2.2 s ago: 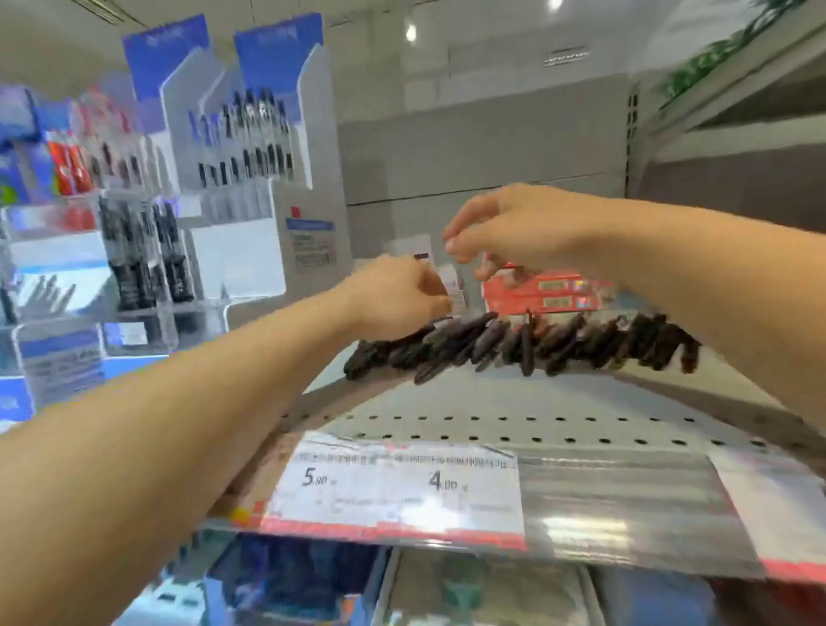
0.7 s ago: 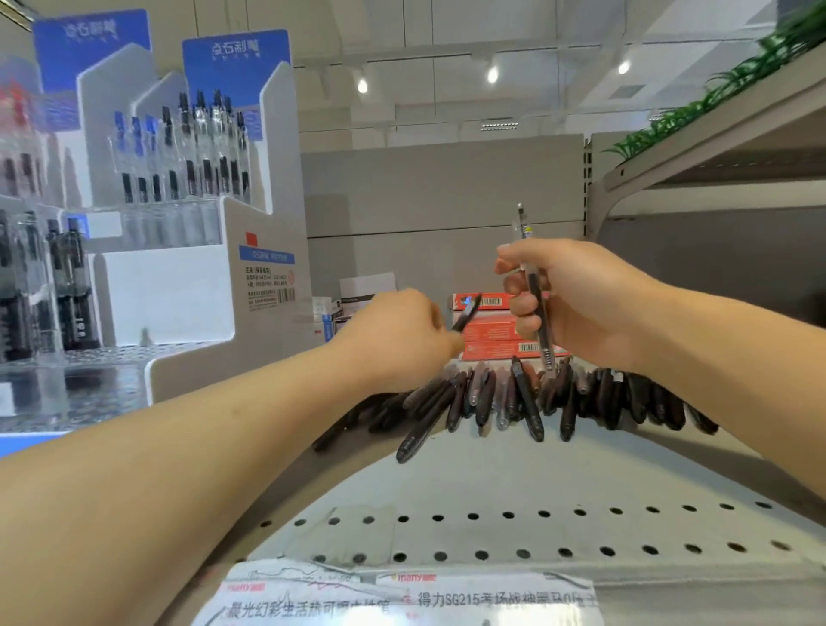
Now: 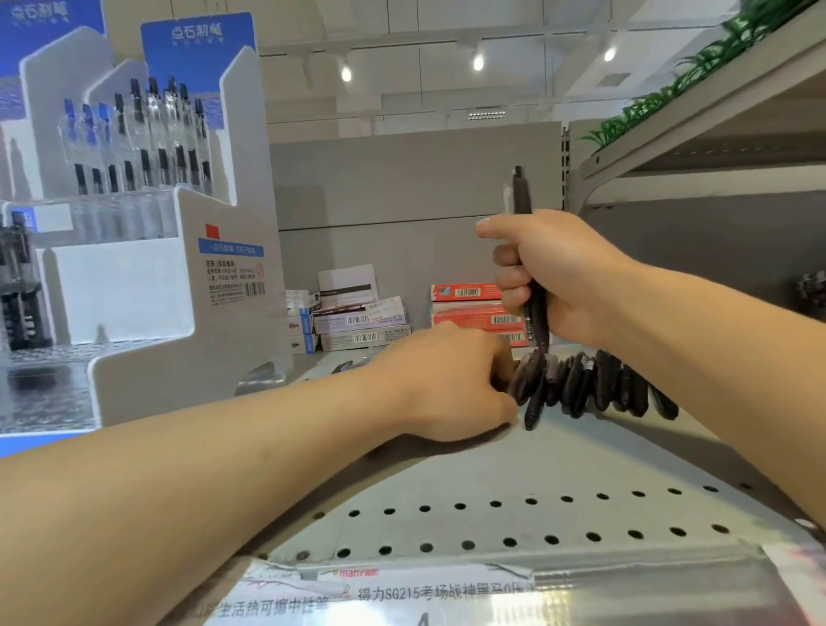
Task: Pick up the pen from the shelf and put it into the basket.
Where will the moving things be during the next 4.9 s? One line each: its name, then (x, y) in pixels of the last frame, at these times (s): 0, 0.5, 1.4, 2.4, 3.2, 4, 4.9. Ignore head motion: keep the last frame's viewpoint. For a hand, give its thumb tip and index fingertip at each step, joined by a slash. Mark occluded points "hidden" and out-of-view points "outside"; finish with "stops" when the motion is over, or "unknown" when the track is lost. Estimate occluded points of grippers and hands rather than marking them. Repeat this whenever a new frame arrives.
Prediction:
bunch of black and clear pens: (529, 265) (512, 288) (429, 343) (449, 338) stops
left hand: (511, 396)/(506, 384) (458, 284)/(447, 276) (291, 367)/(282, 381) (331, 332)/(333, 339) (344, 330)/(339, 341) (387, 337)/(375, 353) (395, 308)/(403, 292)
right hand: (475, 230)/(479, 233) (446, 219)/(447, 247) (380, 319)/(371, 308) (397, 304)/(392, 283) (402, 302)/(396, 284) (408, 307)/(397, 260) (395, 310)/(394, 296)

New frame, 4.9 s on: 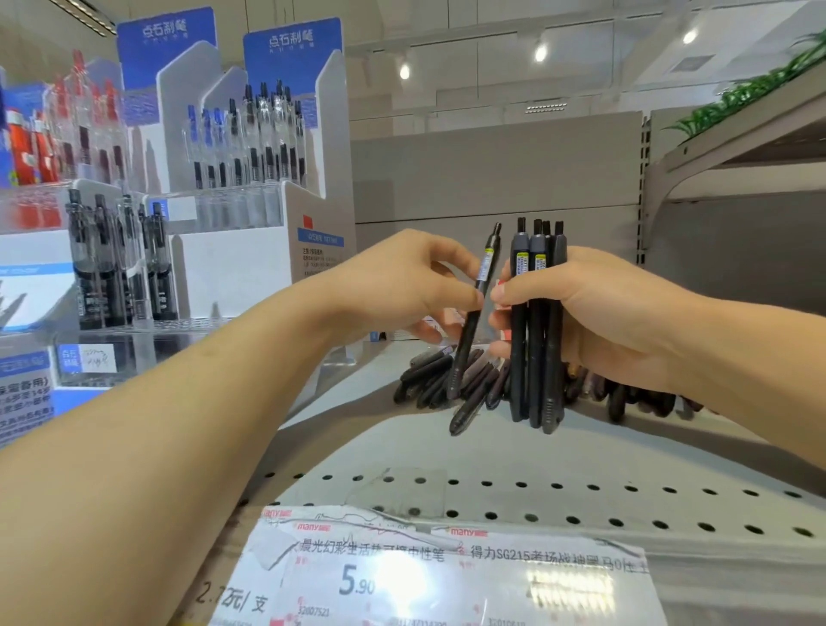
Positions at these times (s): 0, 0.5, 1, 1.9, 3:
bunch of black and clear pens: (537, 327) (542, 332) (541, 329) (567, 312) (554, 317)
left hand: (479, 298)/(485, 282) (505, 299)/(503, 296) (419, 330)/(409, 345) (501, 327)/(504, 312) (475, 303)/(471, 309)
right hand: (482, 299)/(481, 285) (488, 276)/(486, 279) (485, 301)/(483, 279) (507, 257)/(499, 260) (494, 311)/(492, 296)

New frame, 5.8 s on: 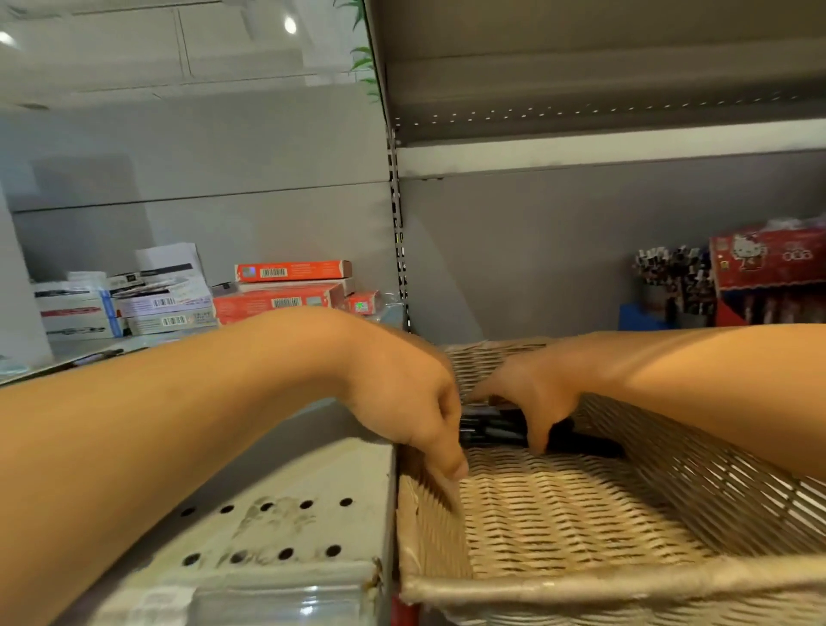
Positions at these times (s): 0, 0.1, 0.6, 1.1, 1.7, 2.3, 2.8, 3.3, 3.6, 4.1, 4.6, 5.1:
bunch of black and clear pens: (523, 430) (517, 446) (517, 446) hidden hidden hidden hidden hidden hidden hidden hidden hidden
bunch of black and clear pens: hidden hidden hidden hidden (25, 331) (33, 331) (17, 325) outside outside (6, 330) outside outside
left hand: (457, 469)/(440, 455) (466, 385)/(445, 394) (164, 317)/(162, 315) (51, 370)/(46, 384) outside (50, 353)/(50, 362) (12, 324)/(36, 321) (47, 363)/(47, 375) (48, 380)/(42, 384) (1, 301)/(29, 313) (37, 322)/(53, 332) (45, 330)/(54, 332)
right hand: (532, 452)/(465, 400) (520, 443)/(454, 383) (235, 318)/(235, 297) outside/(8, 293) outside (11, 272)/outside outside outside outside outside outside outside

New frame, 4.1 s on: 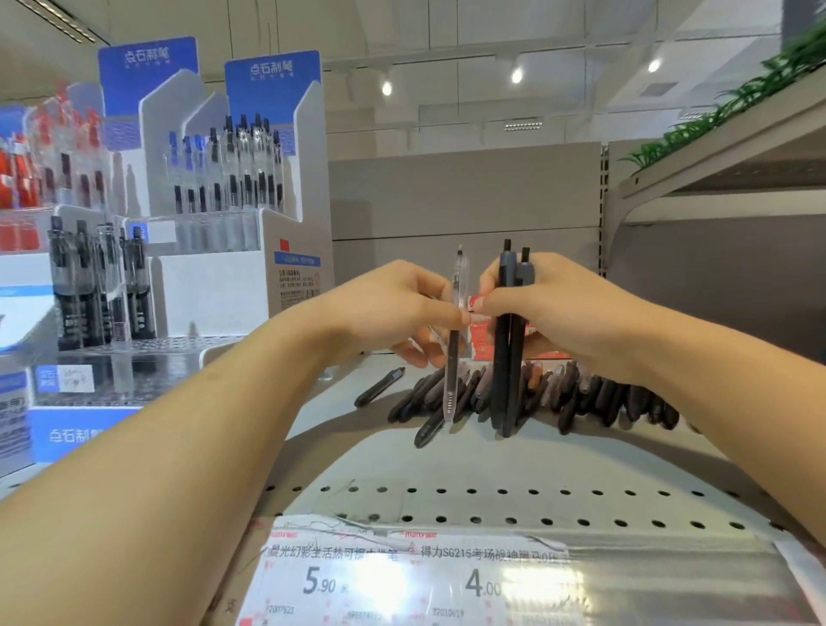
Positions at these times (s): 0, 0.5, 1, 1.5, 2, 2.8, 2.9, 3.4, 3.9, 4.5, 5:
left hand: (469, 316)/(469, 328) (408, 336)/(404, 346) (406, 343)/(401, 346) (490, 348)/(503, 347) (404, 385)/(398, 389) (465, 323)/(472, 338) (431, 345)/(428, 355) (416, 374)/(400, 377) (486, 327)/(472, 347) (395, 391)/(381, 397) (469, 343)/(468, 341)
right hand: (465, 301)/(476, 304) (465, 302)/(475, 312) (461, 325)/(482, 327) (464, 294)/(482, 307) (467, 320)/(472, 319) (471, 302)/(491, 307) (475, 305)/(486, 308) (453, 333)/(450, 313) (480, 311)/(481, 311) (463, 330)/(460, 313) (466, 305)/(463, 313)

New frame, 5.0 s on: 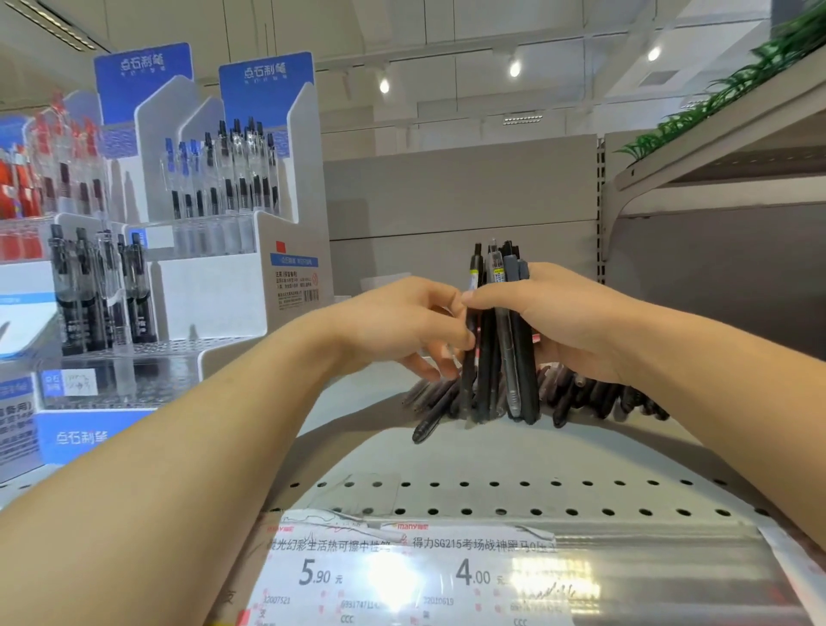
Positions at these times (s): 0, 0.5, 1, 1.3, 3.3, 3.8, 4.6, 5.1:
bunch of black and clear pens: (501, 333) (501, 337) (499, 337) (502, 337) (789, 407) (804, 437) hidden hidden
left hand: (464, 339)/(463, 337) (432, 355)/(424, 365) (412, 371)/(394, 388) (453, 332)/(448, 338) unknown
right hand: (460, 302)/(457, 310) (459, 321)/(467, 314) (457, 332)/(463, 318) (464, 312)/(464, 312) (781, 433)/(729, 409) (802, 430)/(725, 393) (531, 341)/(512, 324) (460, 296)/(467, 283)

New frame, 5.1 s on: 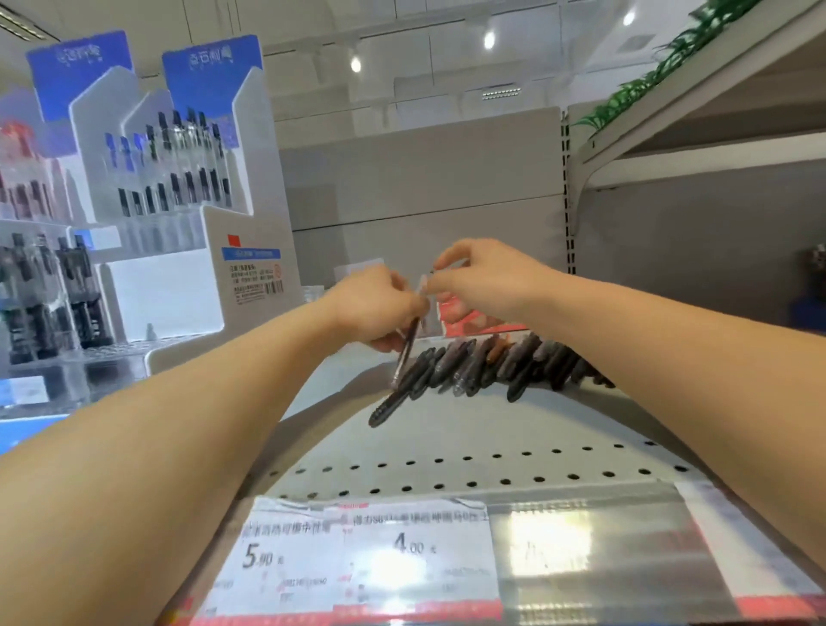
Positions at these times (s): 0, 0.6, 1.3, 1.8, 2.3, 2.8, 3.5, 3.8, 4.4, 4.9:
bunch of black and clear pens: (409, 336) (446, 322) (453, 319) (457, 322) (466, 318) (466, 320) (468, 319) stops
left hand: (420, 308)/(409, 321) (420, 354)/(401, 363) (415, 309)/(409, 320) (430, 329)/(432, 339) (401, 376)/(396, 365) (436, 296)/(437, 271) (431, 347)/(427, 351) (423, 360)/(416, 358) (441, 314)/(444, 318) (414, 344)/(402, 359)
right hand: (418, 281)/(427, 267) (415, 282)/(403, 271) (425, 290)/(422, 290) (421, 285)/(433, 295) (418, 283)/(456, 300) (417, 273)/(430, 286) (437, 275)/(452, 288) (427, 295)/(429, 286) (431, 283)/(434, 287) (428, 286)/(441, 275)

